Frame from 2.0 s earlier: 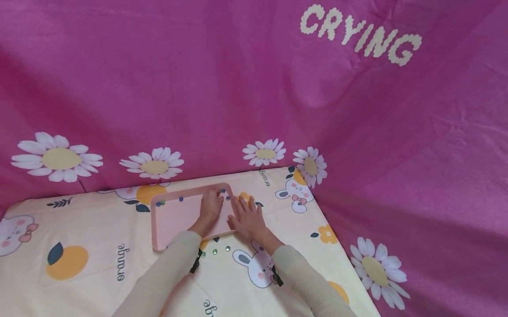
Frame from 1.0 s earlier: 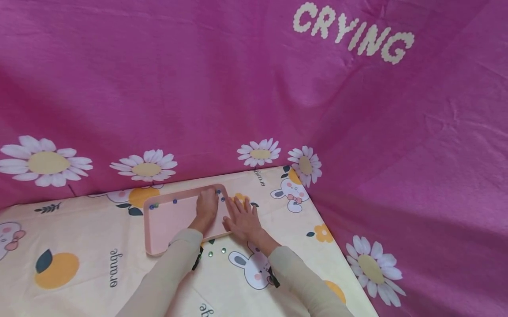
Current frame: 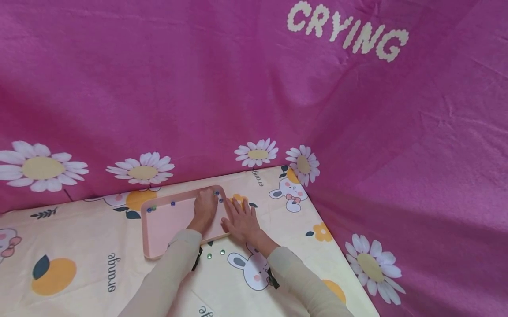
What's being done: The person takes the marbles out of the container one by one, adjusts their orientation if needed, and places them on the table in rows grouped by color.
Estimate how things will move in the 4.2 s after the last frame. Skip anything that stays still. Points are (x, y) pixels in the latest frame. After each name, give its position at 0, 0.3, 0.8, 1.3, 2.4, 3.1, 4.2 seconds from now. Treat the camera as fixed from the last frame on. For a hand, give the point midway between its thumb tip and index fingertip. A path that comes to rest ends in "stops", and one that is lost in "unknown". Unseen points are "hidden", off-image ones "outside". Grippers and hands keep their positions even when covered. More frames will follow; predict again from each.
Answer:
green glass marble: hidden (216, 195) (212, 201) (198, 207) (190, 258) stops
left hand: (221, 194) (223, 192) (218, 197) (205, 205) (197, 253) stops

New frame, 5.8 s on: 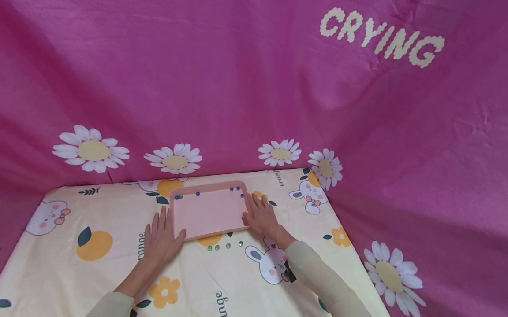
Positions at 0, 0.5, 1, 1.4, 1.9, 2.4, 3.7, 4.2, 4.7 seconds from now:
right hand: (248, 201) (227, 200) (194, 208) (192, 202) (189, 195) (189, 194) (186, 195) stops

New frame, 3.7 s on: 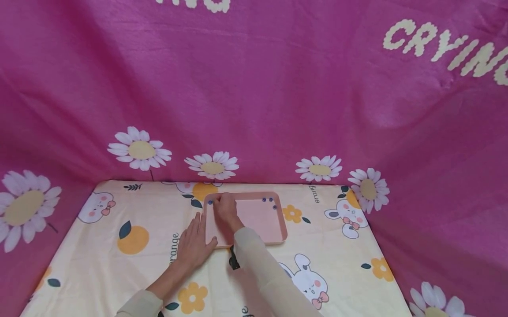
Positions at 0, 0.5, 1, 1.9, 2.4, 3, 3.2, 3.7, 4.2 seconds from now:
green glass marble: (214, 202) hidden hidden hidden hidden (221, 202) (222, 209) (226, 234) (226, 252)
right hand: (219, 200) (219, 198) (218, 200) (218, 199) (223, 198) (227, 201) (227, 207) (230, 232) (231, 250)

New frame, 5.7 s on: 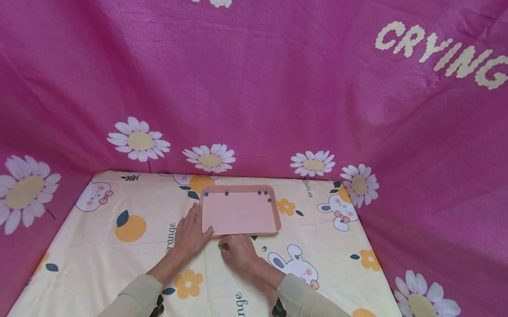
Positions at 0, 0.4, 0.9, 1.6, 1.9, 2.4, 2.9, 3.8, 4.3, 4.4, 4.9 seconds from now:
blue glass marble: (206, 194) (206, 194) (206, 194) (206, 194) (206, 194) hidden hidden (212, 193) (217, 211) (219, 220) (222, 256)
right hand: (227, 242) (226, 241) (222, 221) (216, 197) (214, 197) (211, 192) (208, 194) (217, 191) (222, 210) (223, 218) (227, 253)

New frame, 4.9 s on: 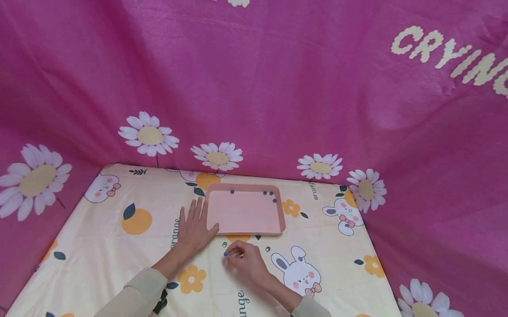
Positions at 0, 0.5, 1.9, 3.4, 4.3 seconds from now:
blue glass marble: (226, 254) (225, 267) stops
right hand: (231, 252) (229, 263) (235, 235) (235, 192) (242, 194)

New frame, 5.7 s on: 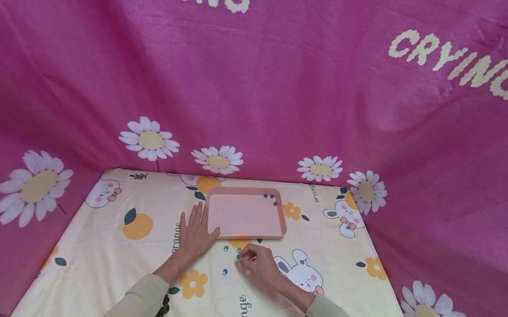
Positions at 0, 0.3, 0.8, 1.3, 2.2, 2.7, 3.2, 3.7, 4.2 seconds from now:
blue glass marble: (239, 256) (237, 264) (237, 269) stops
right hand: (243, 254) (242, 261) (241, 265) (240, 265) (254, 238) (273, 217) (279, 215) stops

